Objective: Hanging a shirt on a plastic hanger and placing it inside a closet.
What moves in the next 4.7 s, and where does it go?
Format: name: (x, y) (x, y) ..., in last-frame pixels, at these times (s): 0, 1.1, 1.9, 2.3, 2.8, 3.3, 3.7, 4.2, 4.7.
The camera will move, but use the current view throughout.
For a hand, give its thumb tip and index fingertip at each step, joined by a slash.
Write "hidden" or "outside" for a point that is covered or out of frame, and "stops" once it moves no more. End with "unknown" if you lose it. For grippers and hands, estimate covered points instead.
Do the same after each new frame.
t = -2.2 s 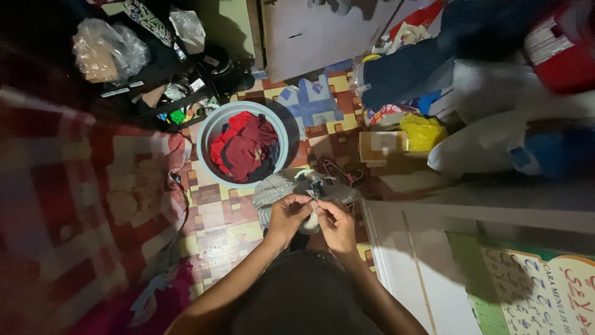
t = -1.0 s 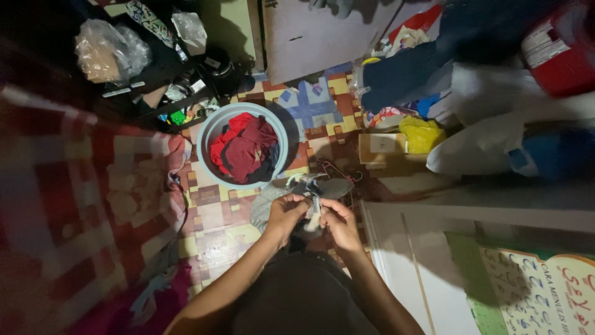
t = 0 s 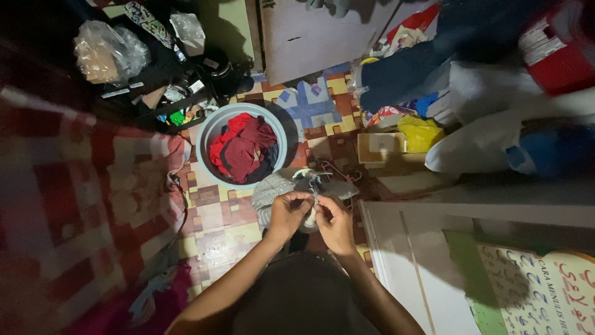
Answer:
grey striped shirt: (297, 189) (302, 185) (299, 185) (292, 186) (298, 184) (281, 179) (287, 185) (287, 192) (280, 186)
white plastic hanger: (301, 174) (296, 173) (295, 149) (286, 149) (286, 145) (288, 146) (291, 155) (292, 165) (302, 158)
left hand: (311, 201)/(314, 200) (311, 191)/(315, 192) (300, 161)/(304, 161) (295, 159)/(298, 159) (291, 172)/(291, 172) (305, 192)/(302, 189) (299, 198)/(300, 197) (291, 194)/(291, 196) (302, 200)/(303, 200)
right hand: (318, 210)/(319, 198) (318, 197)/(320, 190) (307, 187)/(309, 184) (305, 185)/(312, 169) (311, 177)/(308, 169) (312, 181)/(311, 172) (323, 193)/(321, 181) (326, 201)/(319, 190) (315, 199)/(315, 183)

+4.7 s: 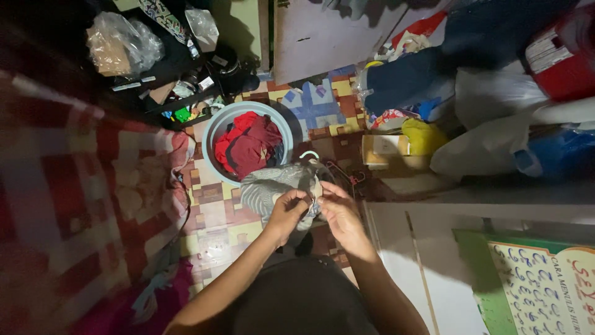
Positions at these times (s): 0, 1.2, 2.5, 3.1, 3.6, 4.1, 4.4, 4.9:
grey striped shirt: (286, 186) (289, 187) (287, 186) (292, 186) (292, 190) (293, 188) (296, 191) (299, 200)
white plastic hanger: (310, 158) (294, 158) (296, 157) (304, 157) (296, 164) (295, 157) (294, 160) (304, 170)
left hand: (308, 200)/(309, 201) (310, 200)/(310, 201) (310, 197)/(307, 194) (306, 197)/(306, 194) (305, 196)/(309, 194) (302, 191)/(305, 187) (305, 195)/(308, 192) (309, 211)/(307, 198)
right hand: (321, 199)/(321, 184) (324, 202)/(329, 180) (322, 208)/(324, 175) (315, 200)/(324, 178) (315, 202)/(315, 195) (313, 205)/(312, 202) (321, 204)/(317, 202) (324, 207)/(321, 206)

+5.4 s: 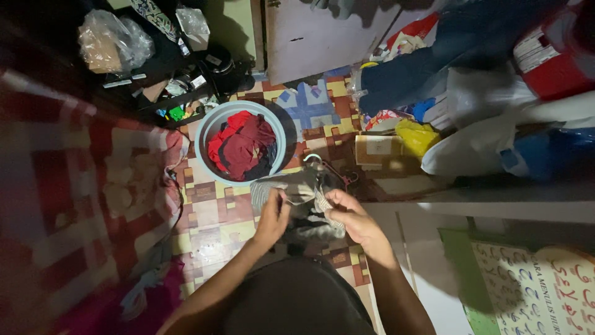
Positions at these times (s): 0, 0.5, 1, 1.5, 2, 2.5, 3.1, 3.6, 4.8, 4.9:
grey striped shirt: (299, 195) (298, 209) (299, 210) (298, 208) (290, 201) (288, 190) (289, 194) (284, 190) stops
white plastic hanger: (313, 161) (307, 181) (310, 173) (301, 174) (296, 171) (306, 160) (299, 169) (288, 161) (282, 164) (281, 163)
left hand: (287, 203)/(284, 198) (277, 210)/(277, 202) (280, 215)/(271, 221) (279, 227)/(281, 226) (296, 206)/(297, 203) (301, 199)/(301, 200) (301, 198)/(300, 202) (302, 197)/(304, 199) stops
right hand: (327, 214)/(324, 202) (339, 204)/(344, 201) (337, 200)/(335, 198) (335, 206)/(326, 194) (316, 205)/(315, 187) (315, 203)/(317, 183) stops

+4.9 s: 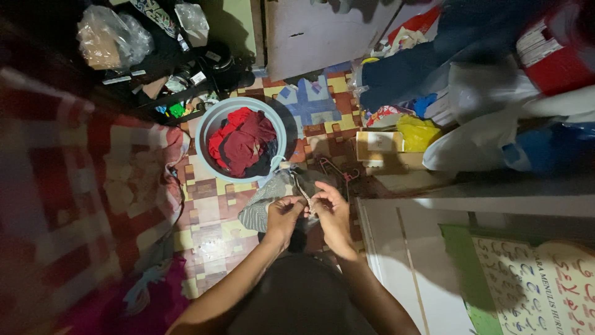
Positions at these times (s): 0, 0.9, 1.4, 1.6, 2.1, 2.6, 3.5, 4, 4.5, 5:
grey striped shirt: (284, 192) (288, 192) (286, 192) (287, 192) (289, 191) (288, 191) (297, 204) (285, 197) (291, 198) (300, 207)
white plastic hanger: (282, 164) (288, 166) (298, 163) (302, 165) (309, 169) (305, 165) (299, 175) (275, 167) (287, 171) hidden
left hand: (304, 202)/(307, 203) (303, 198)/(307, 198) (303, 200)/(308, 201) (303, 199)/(307, 201) (301, 201)/(306, 199) (300, 197)/(302, 198) (288, 203)/(292, 206) (273, 183)/(275, 189) (290, 201)/(292, 193) (299, 205)/(300, 198)
right hand: (314, 202)/(316, 184) (310, 204)/(311, 190) (309, 207)/(312, 191) (312, 206)/(314, 191) (311, 203)/(308, 197) (307, 208)/(307, 204) (322, 203)/(320, 194) (319, 216)/(322, 216) (316, 205)/(314, 199) (313, 207)/(310, 198)

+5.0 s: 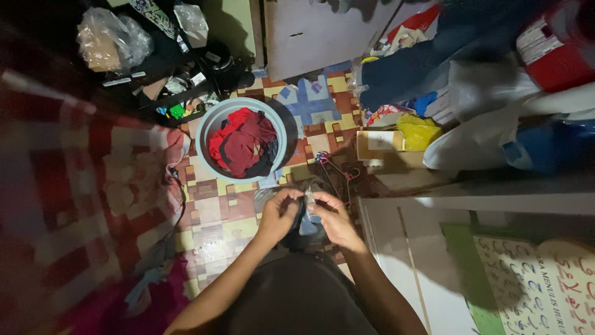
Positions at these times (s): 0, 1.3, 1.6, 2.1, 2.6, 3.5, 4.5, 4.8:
grey striped shirt: (299, 207) (297, 201) (294, 198) (282, 194) (295, 203) (281, 193) (299, 206) (299, 212)
white plastic hanger: hidden (303, 176) (298, 172) (286, 168) (291, 180) (276, 167) hidden hidden
left hand: (298, 204)/(300, 198) (301, 200)/(302, 200) (300, 197)/(302, 196) (301, 200)/(301, 200) (301, 203)/(298, 204) (300, 199)/(297, 197) (285, 205)/(286, 204) (277, 199)/(277, 195)
right hand: (312, 207)/(309, 198) (305, 211)/(305, 196) (307, 209)/(306, 197) (307, 200)/(305, 204) (315, 197)/(312, 200) (311, 198)/(309, 197) (316, 200)/(316, 195) (325, 208)/(326, 206)

